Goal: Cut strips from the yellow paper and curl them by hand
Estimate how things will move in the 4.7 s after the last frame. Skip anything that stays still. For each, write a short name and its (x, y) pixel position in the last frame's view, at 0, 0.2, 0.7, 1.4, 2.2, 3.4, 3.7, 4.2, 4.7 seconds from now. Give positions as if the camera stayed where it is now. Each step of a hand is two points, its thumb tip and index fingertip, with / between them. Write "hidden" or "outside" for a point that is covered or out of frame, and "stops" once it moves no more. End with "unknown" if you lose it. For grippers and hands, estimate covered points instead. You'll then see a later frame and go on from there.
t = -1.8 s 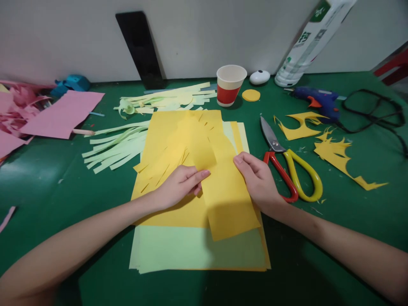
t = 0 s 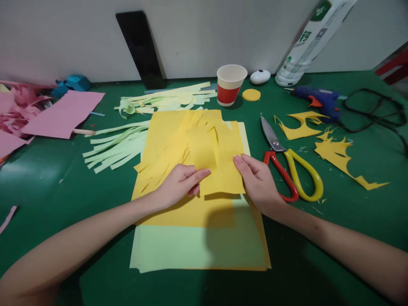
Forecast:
long yellow paper strip: (228, 160) (222, 156) (228, 151) (228, 149) (228, 184) (208, 221) (223, 259) (216, 213) (213, 245)
left hand: (210, 171)/(196, 196) (206, 166)/(195, 191) (208, 169)/(196, 196) (205, 167)/(198, 185) (216, 226)/(199, 242) (283, 189)/(292, 181) unknown
right hand: (232, 156)/(241, 175) (229, 159)/(239, 178) (234, 155)/(238, 169) (234, 158)/(240, 172) (233, 147)/(249, 164) (304, 177)/(282, 188) unknown

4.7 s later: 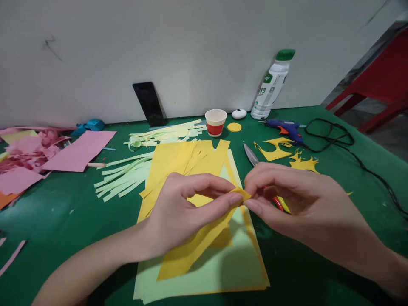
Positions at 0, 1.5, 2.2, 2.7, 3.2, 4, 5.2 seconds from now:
long yellow paper strip: (203, 236) (197, 243) (197, 242) (203, 233) (203, 232) (198, 246) (200, 242)
left hand: (240, 196)/(241, 203) (241, 199)/(237, 208) (242, 200)/(237, 209) (244, 199)/(238, 208) (243, 194)/(247, 211) (247, 216)/(242, 238) (238, 223)/(221, 241)
right hand: (243, 200)/(250, 209) (242, 198)/(242, 211) (243, 204)/(248, 216) (244, 194)/(254, 204) (238, 196)/(241, 201) (241, 200)/(255, 213) (237, 214)/(247, 233)

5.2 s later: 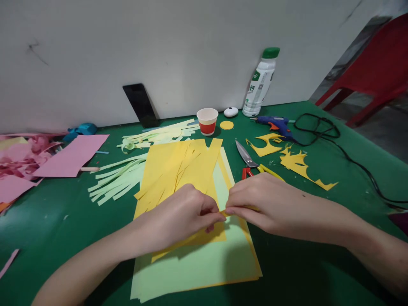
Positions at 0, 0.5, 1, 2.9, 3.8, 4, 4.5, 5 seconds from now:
long yellow paper strip: (191, 237) (225, 206) (227, 199) (228, 195) (223, 185) (223, 183) (221, 184) (218, 172)
left hand: (228, 216)/(212, 235) (225, 209)/(212, 224) (205, 198)/(199, 208) (219, 197)/(222, 199) (200, 160)/(202, 164) (218, 188)/(212, 193) (213, 188)/(210, 194) (202, 176)/(199, 191)
right hand: (226, 208)/(237, 226) (246, 201)/(262, 213) (243, 197)/(262, 212) (231, 196)/(246, 213) unknown

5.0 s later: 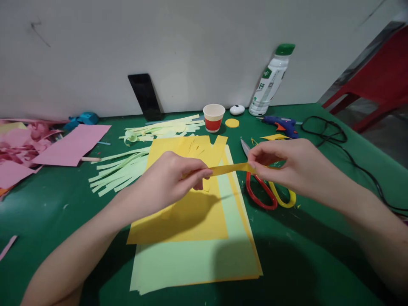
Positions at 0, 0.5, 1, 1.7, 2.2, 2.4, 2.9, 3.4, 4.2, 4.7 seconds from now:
long yellow paper strip: (226, 168) (227, 188) (227, 181) (225, 185) (228, 187) (226, 177) (220, 175) (222, 189) (225, 163) (223, 177)
left hand: (211, 172)/(205, 187) (218, 188)/(216, 194) (211, 180)/(211, 190) (222, 187)/(218, 197) (220, 188)/(216, 199) (212, 182)/(210, 193) (206, 176)/(205, 186) (219, 187)/(214, 199) (203, 170)/(202, 176) (213, 177)/(220, 178)
right hand: (251, 167)/(254, 172) (236, 186)/(234, 192) (246, 178)/(248, 186) (234, 180)/(229, 187) (237, 182)/(233, 192) (248, 174)/(247, 184) (261, 156)/(265, 164) (226, 186)/(223, 191) (261, 152)/(263, 160) (235, 181)/(234, 190)

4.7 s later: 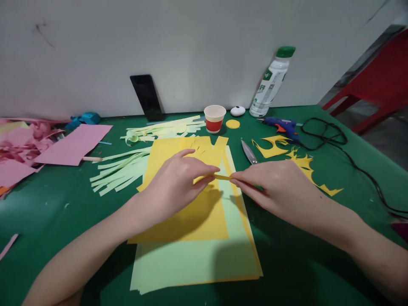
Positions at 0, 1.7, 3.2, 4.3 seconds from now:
long yellow paper strip: (224, 178) (239, 161) (262, 157) (261, 164)
left hand: (213, 178)/(221, 179) (186, 136)/(190, 135) (233, 193)/(219, 185) (231, 179)/(216, 186)
right hand: (235, 181)/(234, 190) (258, 161)/(262, 173) (225, 174)/(229, 170) (229, 176)/(228, 169)

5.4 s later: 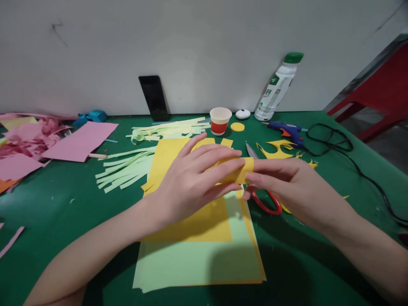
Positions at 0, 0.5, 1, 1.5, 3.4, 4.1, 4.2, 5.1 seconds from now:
long yellow paper strip: (237, 171) (227, 180) (250, 184) (218, 191) hidden (229, 170) (231, 175) (232, 186)
left hand: (242, 186)/(243, 171) (243, 187)/(243, 182) (238, 186)/(239, 194) (233, 183)/(228, 198) (212, 160)/(223, 155) (220, 175)/(220, 192) (223, 180)/(222, 197) (226, 174)/(228, 176)
right hand: (241, 179)/(233, 183) (245, 180)/(249, 176) (285, 175)/(292, 186) (242, 181)/(241, 179) unknown

